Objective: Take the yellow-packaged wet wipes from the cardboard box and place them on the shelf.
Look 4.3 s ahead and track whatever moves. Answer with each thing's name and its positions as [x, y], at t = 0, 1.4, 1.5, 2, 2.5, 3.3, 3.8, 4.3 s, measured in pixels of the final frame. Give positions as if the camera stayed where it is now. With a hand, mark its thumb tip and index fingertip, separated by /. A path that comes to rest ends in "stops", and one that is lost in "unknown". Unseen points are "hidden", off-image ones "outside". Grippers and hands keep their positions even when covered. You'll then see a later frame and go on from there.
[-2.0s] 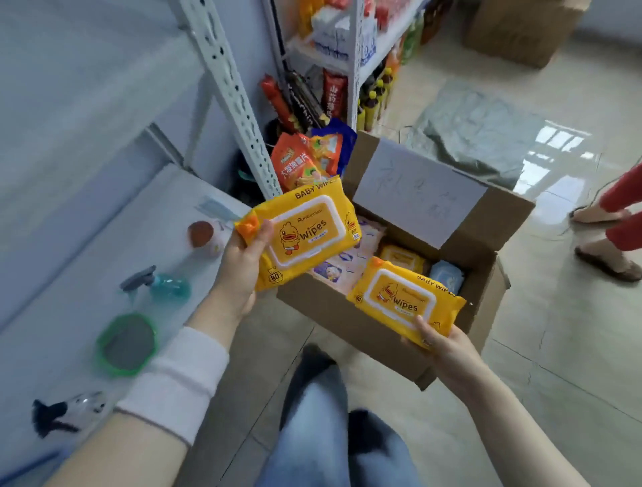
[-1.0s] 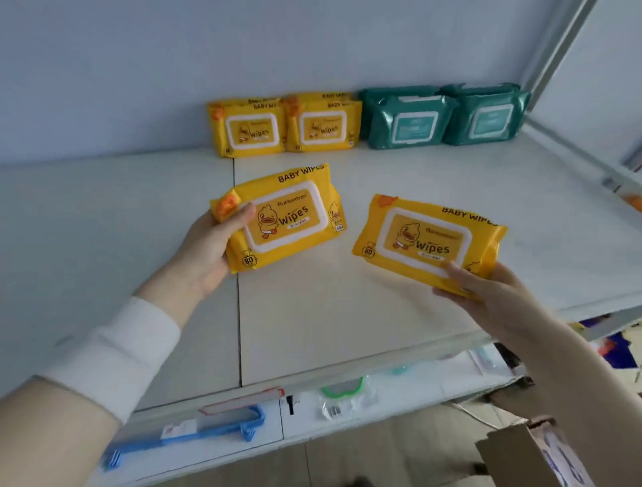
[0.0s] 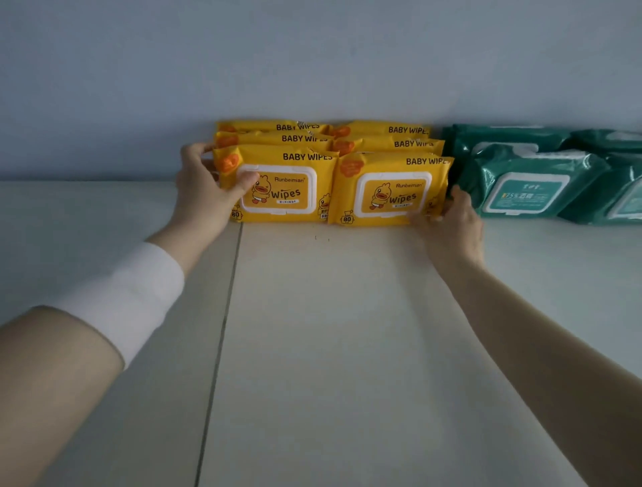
yellow baby wipes pack: [277, 186] hidden hidden hidden hidden hidden hidden [279, 163]
yellow baby wipes pack: [391, 189] hidden hidden hidden hidden hidden hidden [387, 164]
left hand: [255, 173]/[215, 143] outside outside outside outside outside outside unknown

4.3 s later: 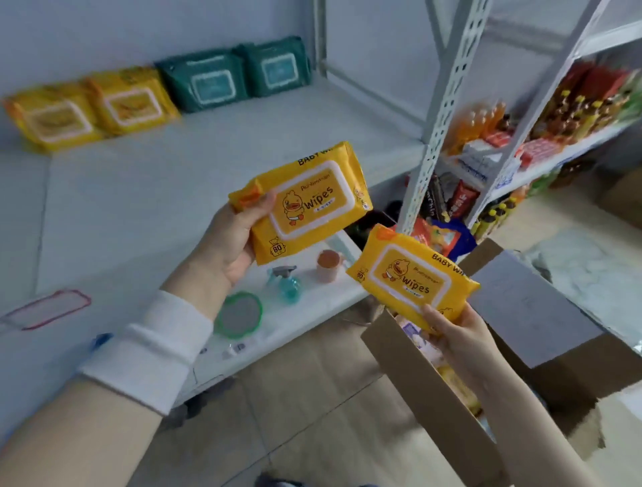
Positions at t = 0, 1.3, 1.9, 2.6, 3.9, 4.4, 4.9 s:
yellow baby wipes pack: [305, 201] [76, 144] [76, 133] hidden hidden hidden hidden
yellow baby wipes pack: [413, 279] [151, 115] [144, 106] stops
yellow baby wipes pack: [481, 362] [481, 362] [481, 362] [481, 362] [480, 365] [485, 366] [495, 323]
yellow baby wipes pack: [461, 380] [461, 380] [461, 380] [461, 380] [461, 380] [457, 377] [504, 384]
left hand: [276, 193]/[287, 184] [42, 125]/[32, 114] [49, 127]/[12, 92] [370, 216]/[379, 190] [477, 356]/[465, 340] [488, 363]/[476, 352] [493, 314]/[487, 308]
right hand: [426, 306]/[422, 286] [164, 117]/[168, 109] [155, 125]/[176, 97] [452, 264]/[473, 226] [468, 390]/[480, 382] [454, 383]/[463, 388] [507, 389]/[507, 392]

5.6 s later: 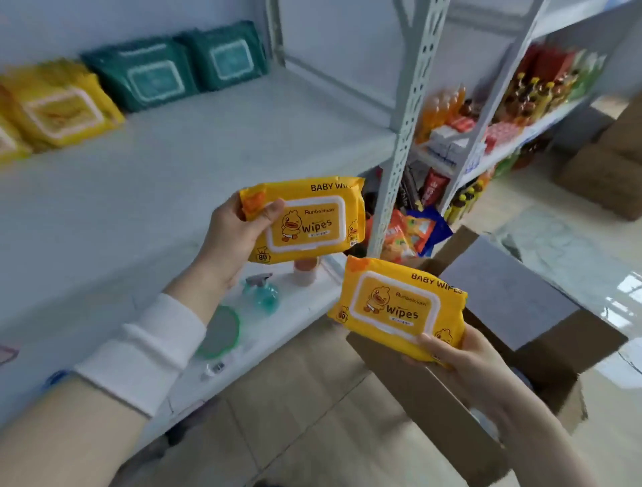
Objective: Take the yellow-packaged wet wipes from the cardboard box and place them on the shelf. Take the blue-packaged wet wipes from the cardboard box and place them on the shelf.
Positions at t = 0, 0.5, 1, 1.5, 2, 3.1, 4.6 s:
yellow baby wipes pack: [304, 219] outside outside outside stops
yellow baby wipes pack: [399, 308] [102, 192] [83, 125] [77, 126] stops
blue polar bear wipes pack: [492, 409] [492, 409] [492, 409] [492, 409] [492, 409] [492, 409] [483, 421]
left hand: [284, 201]/[279, 197] outside outside outside [14, 189]/[1, 151] [531, 447]/[506, 409] [484, 429]/[459, 415]
right hand: [421, 340]/[409, 313] [132, 211]/[141, 198] [103, 130]/[111, 124] [99, 130]/[119, 110] [118, 182]/[124, 144] outside [516, 385]/[486, 367]

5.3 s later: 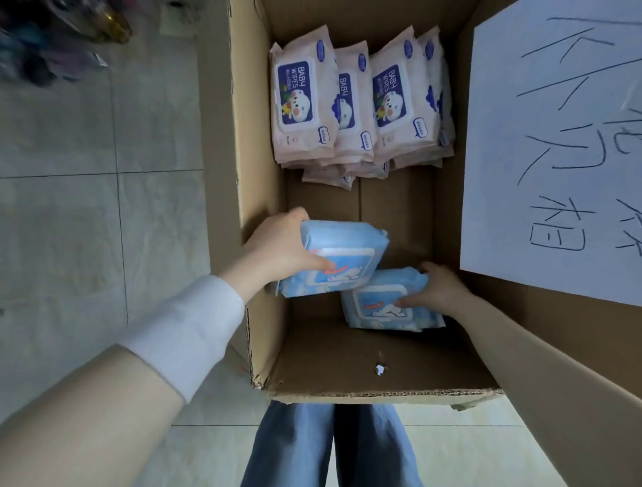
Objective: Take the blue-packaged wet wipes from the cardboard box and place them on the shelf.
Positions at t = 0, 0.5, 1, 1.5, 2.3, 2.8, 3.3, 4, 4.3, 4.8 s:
blue polar bear wipes pack: [331, 258] [344, 181] hidden hidden hidden hidden hidden hidden hidden hidden
blue polar bear wipes pack: [389, 300] [376, 301] [547, 485] hidden hidden hidden hidden hidden hidden hidden
left hand: [337, 268]/[309, 237] [329, 182]/[303, 163] unknown
right hand: [392, 306]/[410, 276] [374, 312]/[394, 294] outside/[581, 464] unknown

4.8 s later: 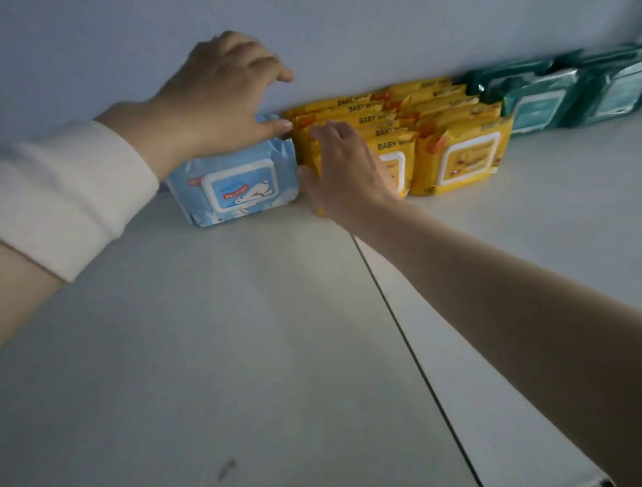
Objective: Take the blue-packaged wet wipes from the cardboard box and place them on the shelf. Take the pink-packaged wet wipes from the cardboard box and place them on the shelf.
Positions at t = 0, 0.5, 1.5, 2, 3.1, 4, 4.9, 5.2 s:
pink baby wipes pack: hidden hidden outside outside outside [413, 432] [117, 186] [126, 176]
left hand: [284, 126]/[281, 69] outside outside outside outside outside outside outside
right hand: [302, 158]/[311, 118] outside outside outside outside [465, 469]/[423, 406] [136, 198]/[147, 180] [143, 186]/[163, 165]

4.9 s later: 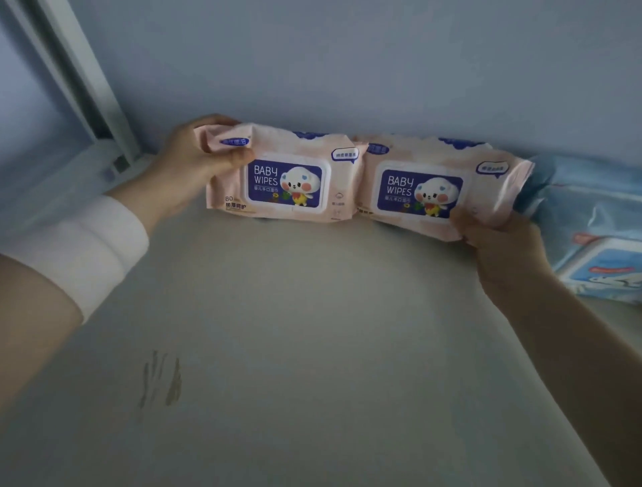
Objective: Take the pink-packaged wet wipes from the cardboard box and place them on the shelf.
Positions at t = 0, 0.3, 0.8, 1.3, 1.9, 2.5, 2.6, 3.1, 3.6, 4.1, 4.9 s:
pink baby wipes pack: [283, 176] [294, 155] [293, 155] [306, 166] hidden hidden hidden hidden hidden hidden hidden
pink baby wipes pack: [436, 189] [426, 175] [425, 171] [469, 190] hidden hidden hidden hidden hidden hidden hidden
left hand: [252, 153]/[247, 134] [266, 137]/[263, 116] [268, 134]/[236, 103] [428, 220]/[462, 144] unknown
right hand: [445, 210]/[459, 192] [437, 192]/[463, 176] [435, 200]/[490, 186] [543, 292]/[575, 216] unknown

